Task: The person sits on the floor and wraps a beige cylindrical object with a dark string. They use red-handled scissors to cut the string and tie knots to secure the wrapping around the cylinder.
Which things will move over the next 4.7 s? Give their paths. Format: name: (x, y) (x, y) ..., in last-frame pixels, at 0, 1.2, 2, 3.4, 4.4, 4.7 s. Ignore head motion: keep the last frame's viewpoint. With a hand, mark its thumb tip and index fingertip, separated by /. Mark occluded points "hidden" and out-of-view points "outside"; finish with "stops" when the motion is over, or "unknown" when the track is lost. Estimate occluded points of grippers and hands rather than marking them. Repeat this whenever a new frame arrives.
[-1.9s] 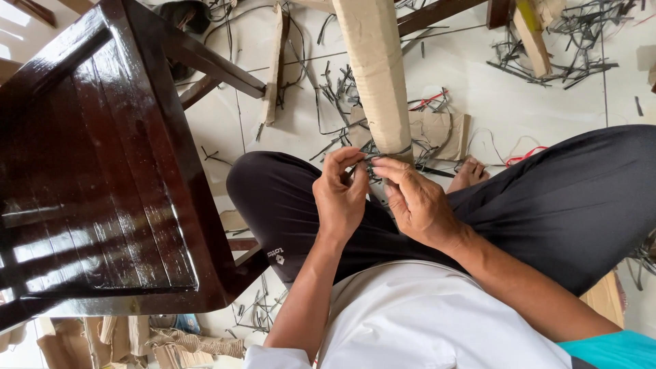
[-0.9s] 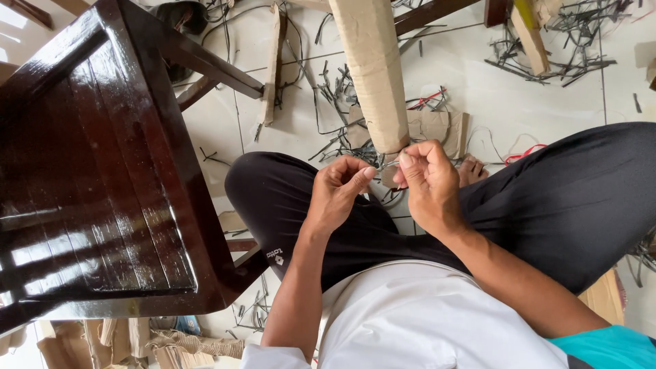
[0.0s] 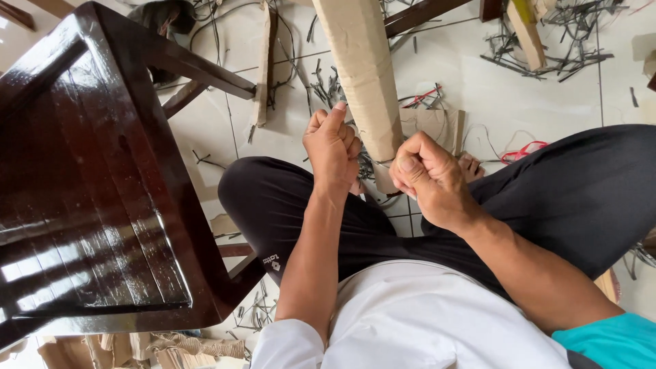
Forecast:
red-handled cutter with red cord: hidden hidden hidden (555, 111) outside (421, 191)
long dark string: (377, 162) (392, 163) (397, 169) (388, 164) (374, 164) (368, 169)
left hand: (342, 102)/(328, 135) (384, 159)/(368, 165) (388, 157)/(373, 168) (388, 165)/(380, 173) (380, 167)/(375, 182) (360, 175)/(368, 188)
right hand: (403, 153)/(406, 173) (387, 197)/(389, 201) (397, 220)/(394, 209) (534, 119)/(539, 125) outside/(652, 197) (431, 211)/(420, 204)

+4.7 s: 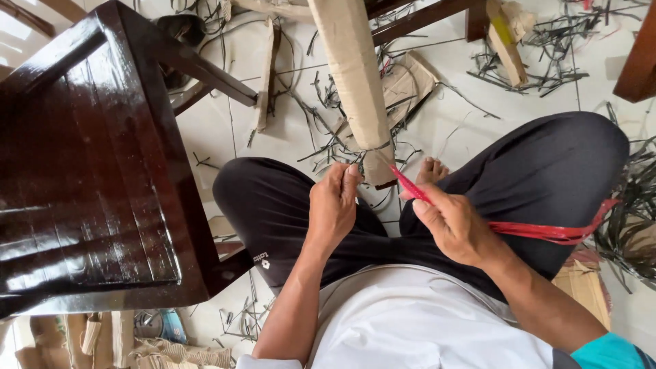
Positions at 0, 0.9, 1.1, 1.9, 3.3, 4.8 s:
red-handled cutter with red cord: (407, 183) (426, 104) (466, 18) (436, 123) (380, 206) (380, 206)
long dark string: (358, 161) (324, 159) (317, 153) (324, 133) (367, 127) (464, 105)
left hand: (349, 165)/(357, 180) (321, 166)/(329, 163) (313, 160)/(324, 155) (326, 139)/(334, 135) (348, 118)/(361, 114) (434, 210)/(454, 239)
right hand: (415, 198)/(405, 194) (432, 133)/(424, 131) (473, 44)/(489, 28) (435, 144)/(451, 139) (389, 147)/(362, 138) outside/(425, 5)

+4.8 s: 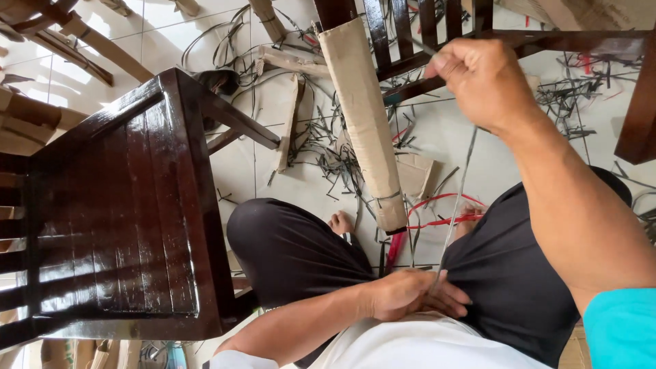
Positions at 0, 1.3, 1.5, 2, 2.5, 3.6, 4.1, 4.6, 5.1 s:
long dark string: (466, 164) (406, 135) (380, 72) (356, 93) (356, 75) (356, 85) (352, 79) (347, 77) (354, 69)
left hand: (442, 259)/(463, 290) (300, 73)/(311, 69) (328, 71)/(330, 61) (348, 64)/(361, 66) (347, 71)/(360, 63) (352, 86)/(359, 91) (352, 83)/(353, 79) (353, 88)/(349, 87) (331, 80)/(331, 89)
right hand: (434, 63)/(429, 82) (350, 75)/(366, 60) (357, 71)/(384, 79) (363, 108)/(370, 123) (345, 75)/(334, 64) (367, 83)/(368, 88) (366, 76)/(361, 73) (358, 66)/(354, 68) (387, 28)/(388, 49)

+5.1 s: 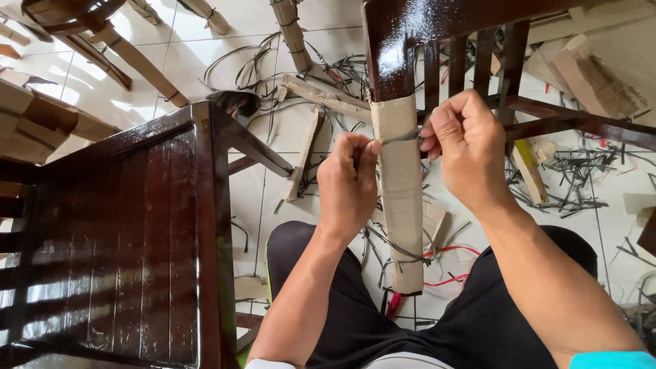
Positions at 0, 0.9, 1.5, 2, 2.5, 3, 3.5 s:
long dark string: (398, 138) (380, 141) (383, 142) (380, 151) (388, 159) (381, 150) (379, 149)
left hand: (372, 144)/(370, 152) (347, 110)/(353, 138) (340, 127)/(350, 147) (349, 132)/(357, 149) (386, 163)/(391, 152) (372, 152)/(379, 156) (372, 150)/(371, 154)
right hand: (440, 107)/(436, 125) (409, 115)/(413, 140) (433, 128)/(425, 154) (420, 133)/(409, 154) (388, 169)/(394, 179) (392, 149)/(386, 147) (386, 151)/(384, 152)

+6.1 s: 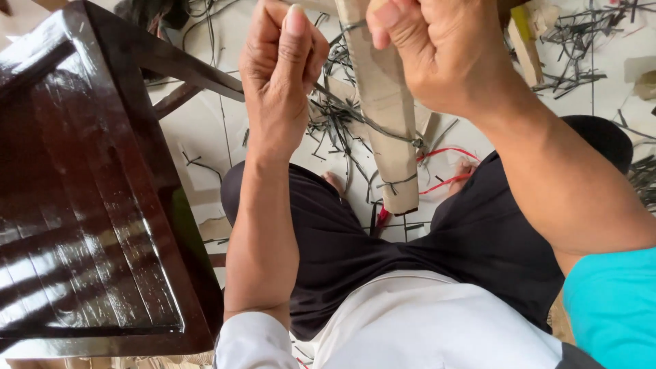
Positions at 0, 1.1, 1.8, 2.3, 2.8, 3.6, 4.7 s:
red-handled cutter with red cord: (382, 217) (382, 217) (382, 217) (409, 191) (551, 116) (389, 95) (464, 128)
long dark string: (343, 108) (395, 135) (395, 131) (383, 127) (361, 152) (360, 160) (303, 170)
left hand: (299, 17)/(304, 49) (374, 33)/(346, 66) (358, 39)/(342, 63) (350, 46)/(343, 57) (340, 60)/(335, 48) (326, 69)/(331, 77) (185, 113)/(169, 102)
right hand: outside/(383, 40) (525, 166)/(515, 157) (438, 177)/(429, 173) (413, 192)/(411, 190) (552, 139)/(547, 119) (398, 97)/(393, 90) (463, 149)/(471, 132)

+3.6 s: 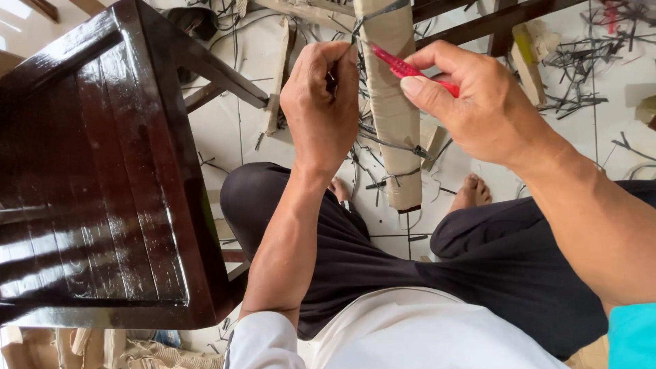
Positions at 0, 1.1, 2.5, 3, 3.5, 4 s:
red-handled cutter with red cord: (400, 68) (471, 139) (461, 141) stops
long dark string: (371, 137) (317, 153) (423, 168) (388, 159) (387, 165) (385, 193)
beige cardboard sleeve: (394, 97) (394, 97) (394, 97) (357, 74) (356, 96) (354, 105)
left hand: (346, 52)/(349, 60) (219, 89)/(205, 80) (424, 121)/(367, 71) (391, 142)/(332, 76) (392, 133)/(327, 90) (396, 155)/(367, 138)
right hand: (407, 82)/(404, 80) (469, 161)/(477, 145) (430, 171)/(427, 157) (380, 183)/(384, 169) (386, 191)/(377, 176) (378, 192)/(371, 182)

